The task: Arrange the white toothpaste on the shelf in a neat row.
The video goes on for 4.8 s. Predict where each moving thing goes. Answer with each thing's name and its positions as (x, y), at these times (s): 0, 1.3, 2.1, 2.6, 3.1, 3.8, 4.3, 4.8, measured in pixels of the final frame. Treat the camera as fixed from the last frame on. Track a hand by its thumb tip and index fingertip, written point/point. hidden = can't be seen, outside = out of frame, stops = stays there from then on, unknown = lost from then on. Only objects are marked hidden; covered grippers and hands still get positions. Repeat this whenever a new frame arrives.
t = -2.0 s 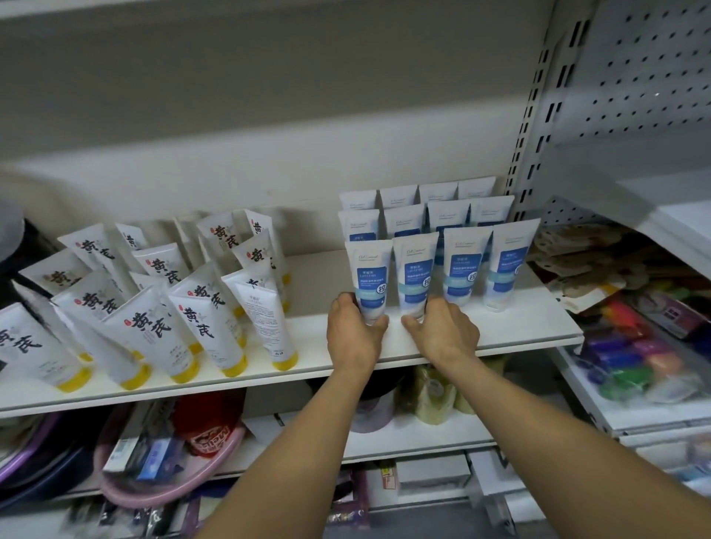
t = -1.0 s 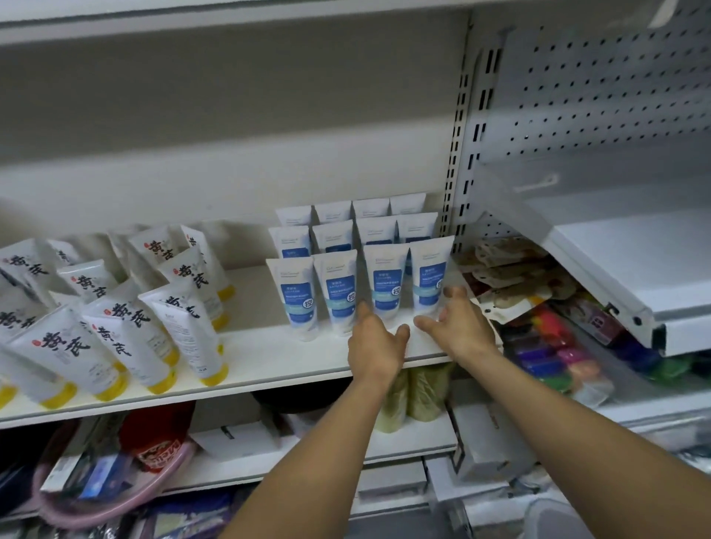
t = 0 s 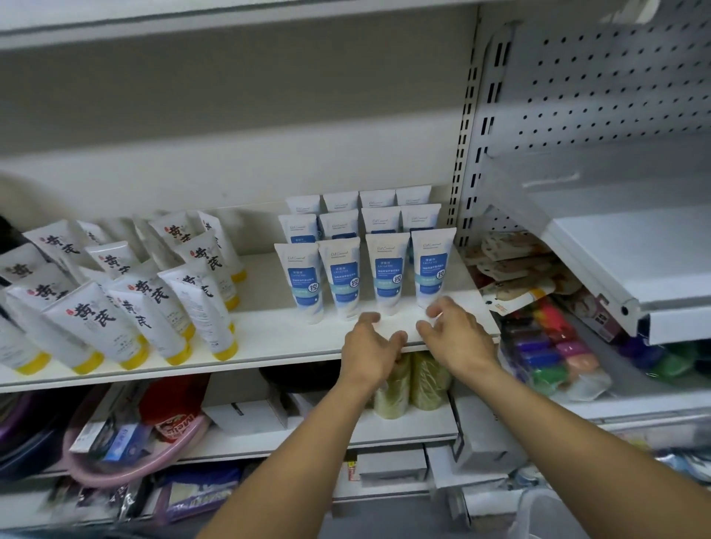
white tube with yellow cap: (222, 246) (198, 238) (202, 235) (189, 232) (170, 239) stops
white tube with yellow cap: (176, 233) (167, 234) (183, 238) (180, 236) (175, 236) (167, 233) (162, 232) (158, 231)
left hand: (403, 330)/(380, 317) (170, 213)/(166, 215) (188, 228)/(190, 225) (161, 196)/(177, 193) (143, 234)/(151, 228) (154, 230)/(160, 227) (135, 216)/(148, 208) (93, 236)/(112, 224)
right hand: (419, 319)/(431, 308) (185, 223)/(200, 218) (220, 229)/(216, 227) (198, 221)/(203, 212) (175, 233)/(178, 229) (178, 233)/(174, 230) (161, 229)/(171, 225) (137, 233)/(143, 230)

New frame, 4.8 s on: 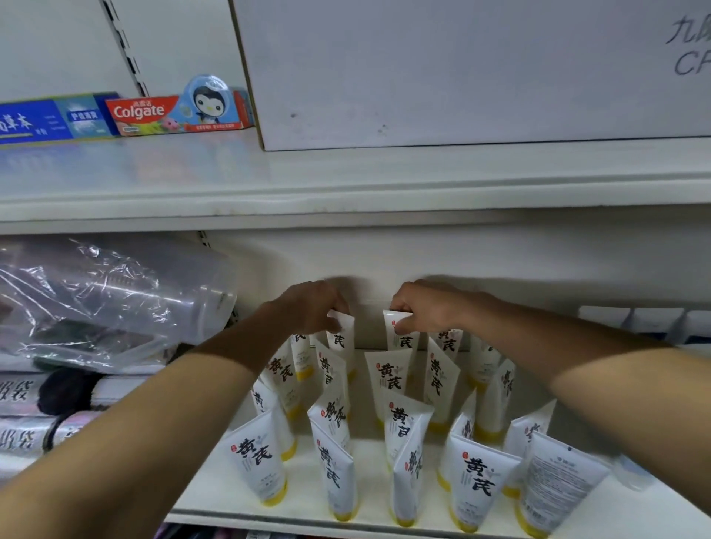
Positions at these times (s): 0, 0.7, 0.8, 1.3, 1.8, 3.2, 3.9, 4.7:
white tube with yellow cap: (341, 337) (361, 337) (361, 338) (360, 337) (356, 336) (362, 330) stops
white tube with yellow cap: (301, 351) (301, 351) (301, 351) (301, 351) (290, 329) (321, 330) stops
white tube with yellow cap: (498, 398) (498, 398) (498, 398) (498, 398) (498, 398) (498, 398) (503, 391) (504, 376)
white tube with yellow cap: (440, 383) (440, 383) (440, 383) (440, 383) (440, 383) (440, 383) (441, 386) (452, 372)
left hand: (339, 326)/(351, 311) (364, 322)/(366, 310) (364, 323)/(366, 308) (328, 296)/(344, 288) (294, 320)/(297, 307) (318, 308)/(333, 287) (454, 369)/(467, 353) (465, 343)/(461, 336)
right hand: (394, 329)/(399, 327) (395, 328)/(407, 329) (396, 328)/(409, 329) (377, 325)/(373, 312) (354, 327)/(365, 324) (365, 312)/(361, 297) (521, 383)/(492, 371) (500, 355)/(505, 355)

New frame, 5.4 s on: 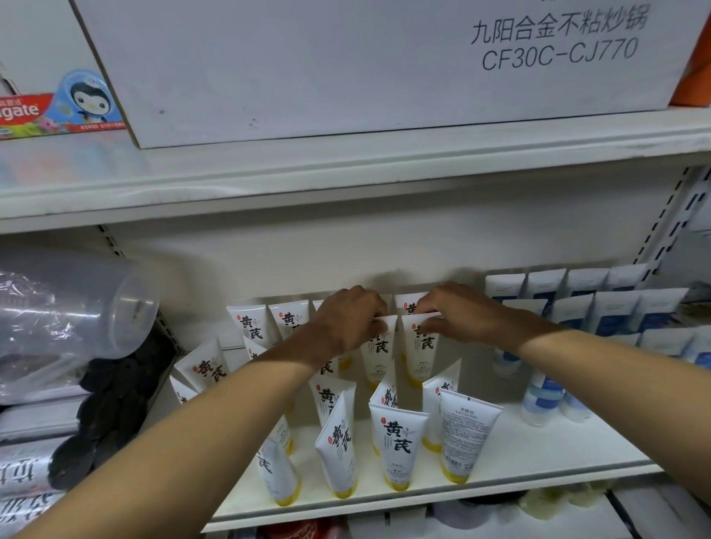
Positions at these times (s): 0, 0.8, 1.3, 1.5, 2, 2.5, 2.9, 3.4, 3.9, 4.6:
white tube with yellow cap: (327, 368) (327, 368) (327, 368) (323, 358) (336, 346) (335, 347) (330, 345) (329, 345) (328, 345) (329, 351)
white tube with yellow cap: (262, 367) (262, 367) (262, 367) (262, 367) (262, 367) (262, 367) (262, 367) (274, 364) (292, 353) (285, 352)
left hand: (387, 322)/(384, 319) (387, 322)/(386, 319) (336, 324)/(320, 326) (325, 350)/(319, 348) (336, 329)/(336, 315) (336, 331)/(339, 311) (282, 305)/(275, 306) (272, 357)/(278, 338) (294, 339)/(293, 323) (264, 305)/(257, 301)
right hand: (417, 328)/(417, 325) (417, 329)/(419, 330) (373, 313)/(371, 301) (371, 335)/(374, 328) (372, 332)/(379, 327) (369, 330)/(369, 323) (341, 321)/(338, 308) (325, 335)/(331, 328) (324, 331)/(334, 328) (301, 320)/(302, 313)

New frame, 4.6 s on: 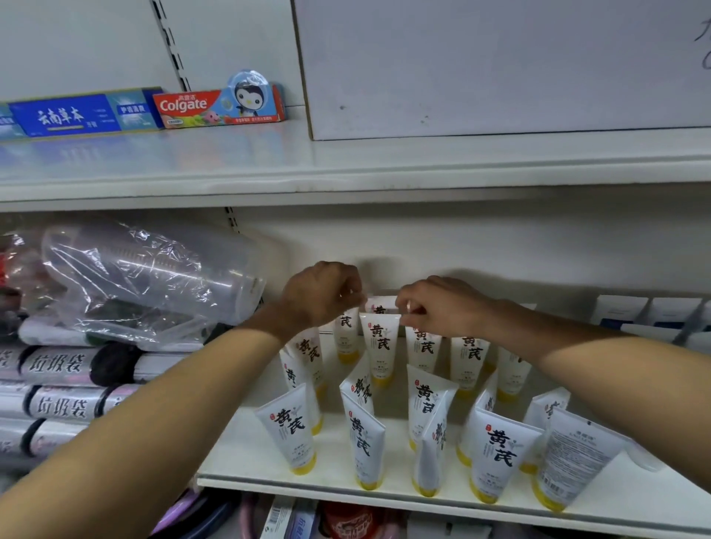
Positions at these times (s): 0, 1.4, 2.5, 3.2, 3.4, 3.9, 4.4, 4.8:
white tube with yellow cap: (380, 343) (375, 343) (435, 360) stops
white tube with yellow cap: (308, 351) (332, 343) (391, 369) stops
white tube with yellow cap: (545, 417) (545, 417) (545, 417) (537, 409) (540, 391) (534, 384) (530, 380) (526, 396)
white tube with yellow cap: (480, 412) (480, 412) (480, 412) (475, 395) (475, 380) (484, 376) stops
left hand: (365, 295)/(358, 291) (337, 327)/(338, 314) (412, 334)/(416, 316) (489, 376)/(483, 370) (487, 356)/(478, 346) (494, 350)/(494, 345) (495, 353)/(495, 343) (498, 337)/(492, 333)
right hand: (399, 315)/(398, 308) (375, 324)/(379, 321) (468, 336)/(452, 328) (551, 395)/(554, 393) (550, 373)/(566, 381) (539, 362)/(548, 370) (534, 361)/(540, 365) (532, 348)/(537, 350)

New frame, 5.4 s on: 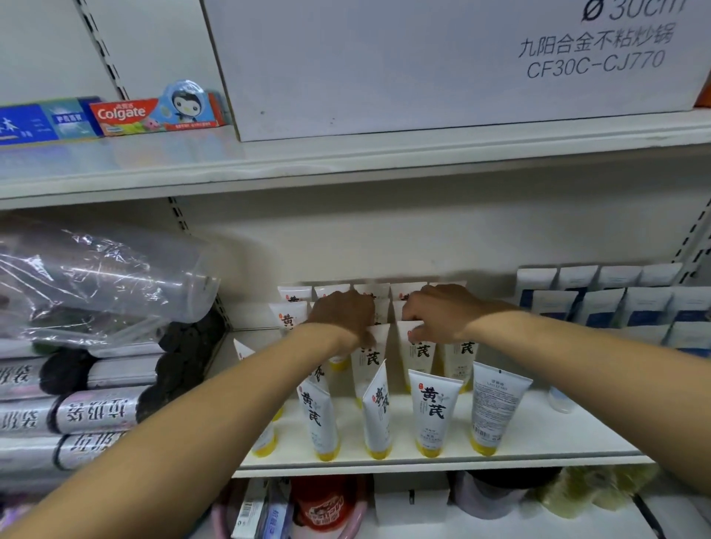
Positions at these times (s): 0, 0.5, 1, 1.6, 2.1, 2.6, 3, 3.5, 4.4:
white tube with yellow cap: (417, 349) (416, 349) (416, 349) (402, 365) stops
white tube with yellow cap: (370, 355) (374, 350) (373, 350) (374, 348) (372, 351) (374, 352) (376, 351) (377, 352) (382, 367)
white tube with yellow cap: (315, 376) (315, 376) (315, 376) (315, 376) (311, 371) (332, 354) (334, 353) (332, 354) (323, 354)
white tube with yellow cap: (244, 351) (244, 351) (244, 351) (244, 351) (244, 351) (244, 351) (244, 351) (244, 351) (242, 376)
left hand: (375, 340)/(365, 323) (376, 330)/(374, 315) (376, 332)/(373, 320) (379, 322)/(379, 318) (327, 359)/(297, 339) (336, 333)/(335, 324) (338, 330)/(342, 318) (338, 332)/(341, 324) (267, 345)/(273, 342)
right hand: (405, 332)/(405, 320) (407, 330)/(417, 328) (405, 330)/(412, 330) (400, 322)/(408, 325) (357, 332)/(373, 327) (361, 334)/(375, 331) (361, 334)/(369, 331) (361, 334)/(369, 331) (323, 336)/(327, 319)

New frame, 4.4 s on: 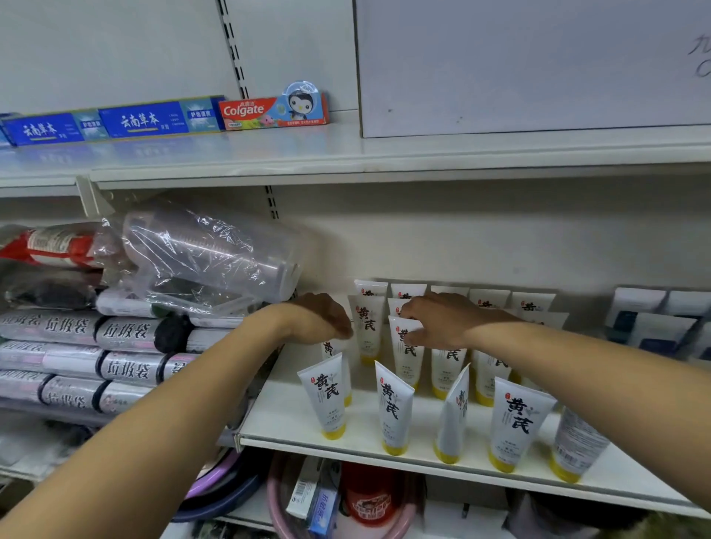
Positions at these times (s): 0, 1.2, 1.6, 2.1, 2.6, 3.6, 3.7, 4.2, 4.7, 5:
white tube with yellow cap: (407, 349) (401, 343) (401, 344) (393, 343) (393, 343) (393, 343) (393, 343) (393, 343) hidden hidden
white tube with yellow cap: (338, 358) (363, 344) stops
white tube with yellow cap: (325, 396) (325, 396) (325, 396) (325, 396) (324, 405) (355, 388) (355, 389) (353, 395) (366, 450) (366, 450)
white tube with yellow cap: (393, 408) (393, 408) (393, 408) (393, 408) (391, 414) (397, 395) (397, 395) (396, 407) (427, 498) (427, 498)
left hand: (350, 333)/(352, 331) (362, 328)/(370, 313) (364, 327)/(370, 313) (364, 324)/(368, 303) (334, 394)/(323, 367) (360, 359)/(361, 342) (360, 359)/(359, 342) (362, 359)/(360, 337) (418, 328)/(415, 312) (493, 406)/(443, 372)
right hand: (403, 332)/(405, 316) (401, 329)/(414, 330) (403, 330)/(407, 326) (398, 318)/(391, 308) (376, 405)/(407, 386) (399, 362)/(404, 350) (399, 364)/(402, 346) (398, 363)/(403, 352) (430, 351)/(431, 337) (497, 416)/(525, 386)

